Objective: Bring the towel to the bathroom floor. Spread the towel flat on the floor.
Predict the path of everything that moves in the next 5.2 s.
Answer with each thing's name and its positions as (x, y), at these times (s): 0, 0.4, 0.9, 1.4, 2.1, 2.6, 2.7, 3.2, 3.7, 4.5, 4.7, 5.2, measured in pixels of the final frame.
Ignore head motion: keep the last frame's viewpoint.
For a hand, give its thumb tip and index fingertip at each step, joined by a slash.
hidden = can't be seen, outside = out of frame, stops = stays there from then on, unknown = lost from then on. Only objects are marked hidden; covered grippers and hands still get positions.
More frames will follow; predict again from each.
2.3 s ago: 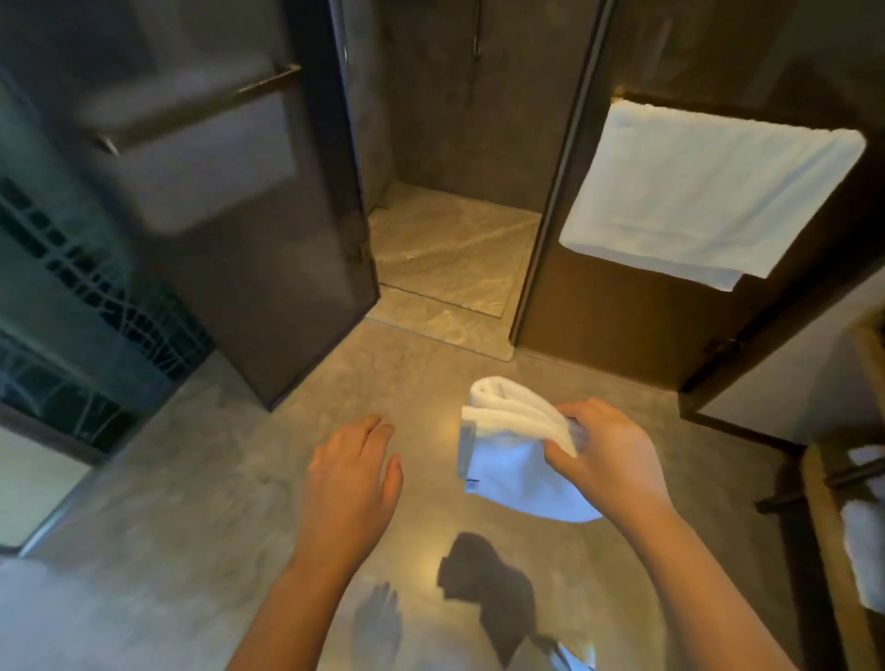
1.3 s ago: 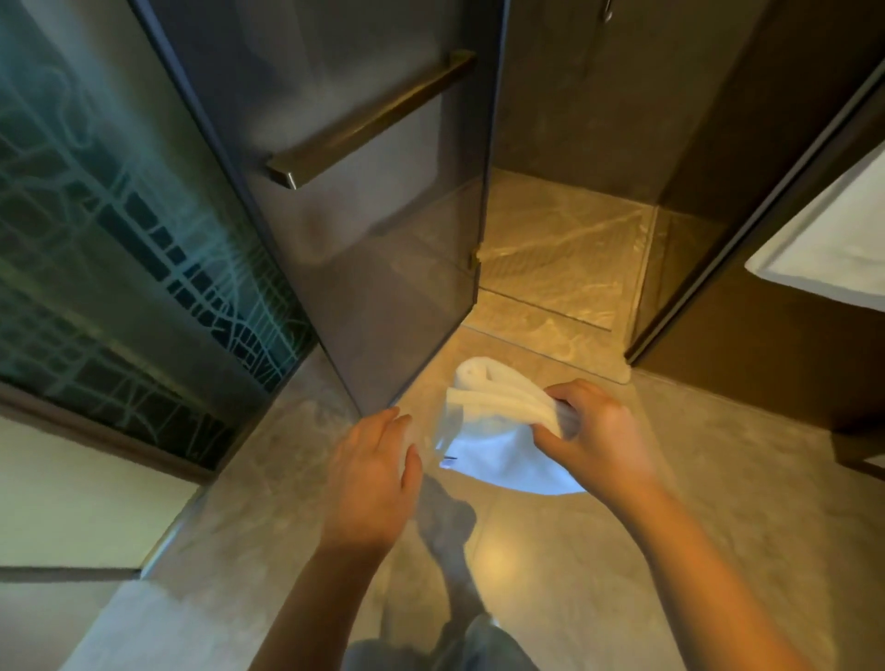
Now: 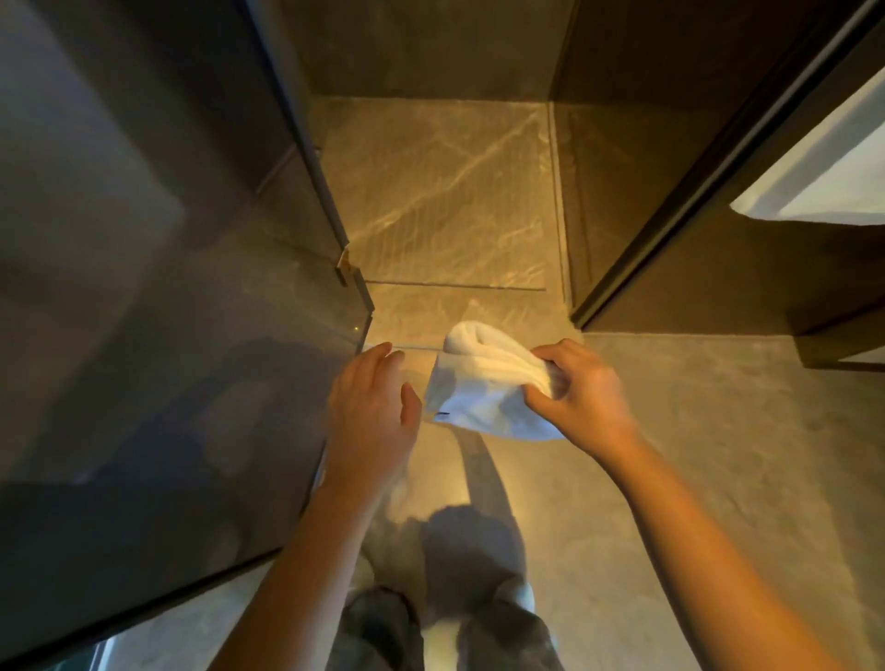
white towel: (495, 387) (467, 373) (453, 356) (456, 407) (457, 416) (457, 420) (457, 420) (477, 425) (493, 423) stops
left hand: (401, 388)/(397, 360) (406, 370)/(409, 353) (411, 369)/(409, 352) (420, 426)/(417, 412) (424, 435)/(427, 431) (437, 425)/(442, 423) (441, 420)/(447, 419) (460, 431)/(462, 425) (463, 447)/(465, 427) (414, 455)/(414, 441) (406, 461)/(407, 448) (411, 463)/(412, 449)
right hand: (527, 390)/(527, 361) (487, 375)/(487, 359) (464, 363)/(466, 350) (454, 447)/(458, 434) (432, 445)/(438, 425) (437, 435)/(446, 417) (450, 429)/(454, 418) (518, 428)/(520, 426) (564, 464)/(565, 463) (451, 453)/(451, 440) (437, 457)/(437, 444) (445, 440)/(446, 438)

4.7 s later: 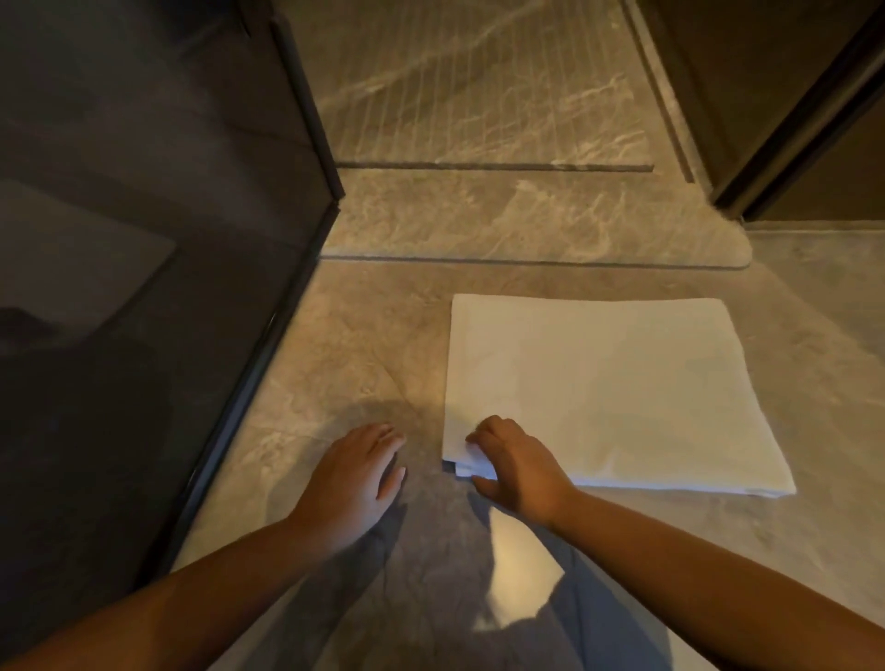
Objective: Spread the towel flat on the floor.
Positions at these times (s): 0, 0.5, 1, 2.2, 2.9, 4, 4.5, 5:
white towel: (603, 389) (608, 391) (609, 385) (695, 413) (632, 408) (550, 403) (534, 380) (541, 370)
left hand: (398, 478)/(400, 445) (409, 481)/(412, 445) (528, 438)/(529, 405) (594, 437)/(595, 385) (483, 441)/(492, 390) (427, 461)/(423, 400) (411, 435)/(406, 369) (425, 421)/(424, 360)
right hand: (472, 469)/(470, 439) (491, 427)/(492, 424) (718, 367)/(713, 365) outside (732, 460)/(747, 426) (564, 473)/(574, 412) (541, 443)/(552, 378) (558, 429)/(573, 365)

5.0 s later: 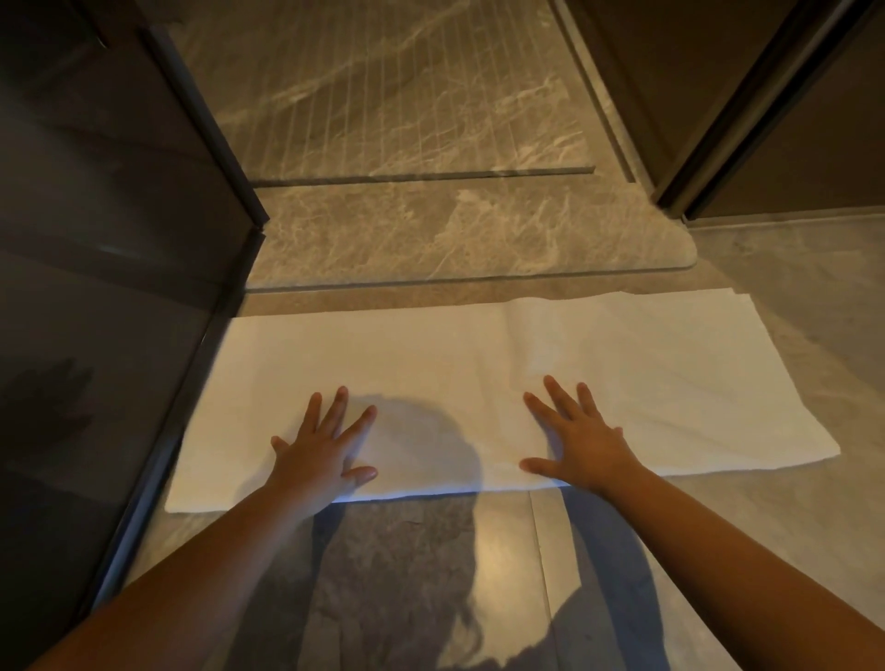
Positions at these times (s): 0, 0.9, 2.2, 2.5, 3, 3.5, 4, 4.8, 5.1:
white towel: (498, 396) (531, 409) (531, 409) (533, 407) (532, 404) (536, 407) (533, 408) (540, 408) (546, 417)
left hand: (376, 469)/(370, 400) (419, 472)/(404, 388) (415, 487)/(396, 379) (414, 485)/(396, 378) (415, 477)/(393, 373) (403, 452)/(402, 425) (410, 393)/(406, 389) (426, 411)/(424, 413) (417, 444)/(428, 447)
right hand: (521, 461)/(529, 388) (547, 453)/(550, 385) (478, 363)/(489, 319) (484, 337)/(490, 323) (492, 354)/(482, 342) (512, 376)/(500, 372) (535, 374)/(528, 360) (571, 389)/(560, 371) (606, 405)/(594, 395)

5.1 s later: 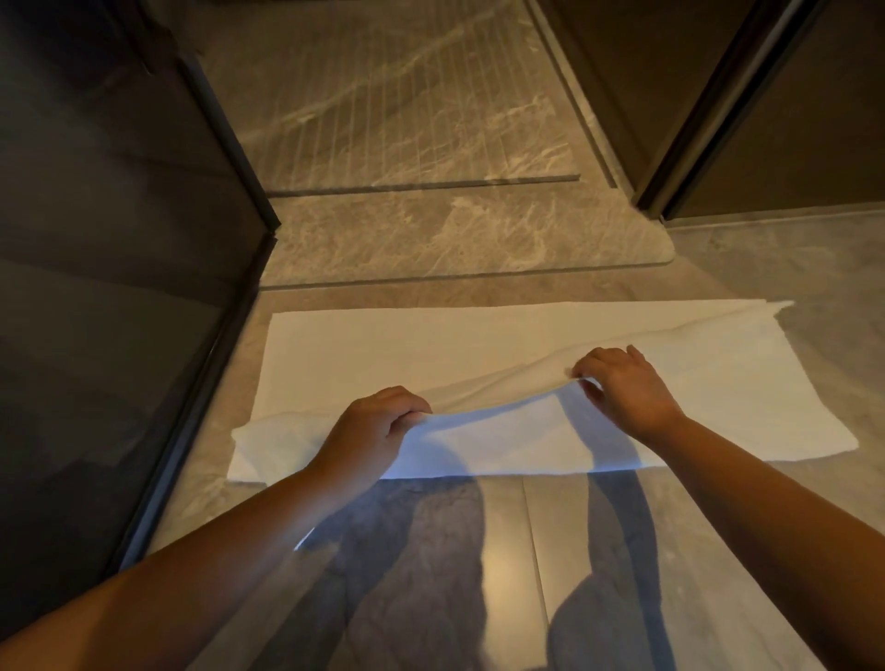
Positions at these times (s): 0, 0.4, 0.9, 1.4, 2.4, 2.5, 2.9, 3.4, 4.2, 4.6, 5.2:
white towel: (532, 392) (530, 405) (530, 461) (534, 493) (528, 483) (523, 475) (504, 449) (497, 429) (483, 431) stops
left hand: (414, 409)/(424, 413) (415, 480)/(427, 489) (426, 586)/(435, 598) (405, 623)/(414, 629) (392, 491)/(380, 412) (385, 488)/(371, 407) (366, 472)/(351, 393) (353, 454)/(341, 379) (371, 412)/(344, 353) (366, 395)/(348, 355) (368, 397)/(350, 361)
right hand: (588, 381)/(577, 373) (611, 439)/(610, 442) (643, 579)/(632, 574) (616, 645)/(600, 649) (553, 491)/(568, 418) (547, 484)/(561, 410) (522, 454)/(533, 386) (507, 433)/(517, 368) (465, 407)/(474, 358) (398, 378)/(396, 339) (549, 378)/(556, 355)

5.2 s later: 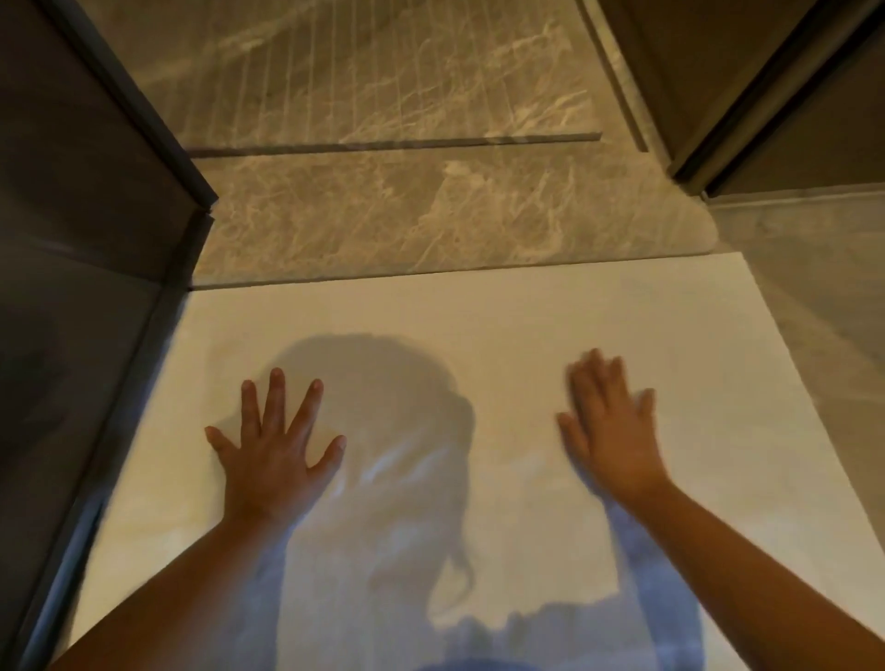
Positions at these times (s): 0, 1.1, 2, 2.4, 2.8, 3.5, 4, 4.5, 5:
white towel: (484, 450) (484, 450) (484, 450) (484, 450) (484, 450) (484, 450) (484, 450) (495, 486) (496, 495)
left hand: (340, 435)/(316, 385) (431, 602)/(426, 570) outside/(550, 629) outside/(603, 661) outside outside/(256, 624) (281, 587)/(251, 540) (306, 564)/(276, 504) (310, 571)/(281, 520)
right hand: (567, 408)/(574, 374) (612, 567)/(608, 499) (791, 620)/(782, 549) outside/(687, 635) outside/(705, 617) (334, 669)/(306, 602) (401, 594)/(412, 509) (450, 547)/(450, 465) (447, 545)/(452, 469)

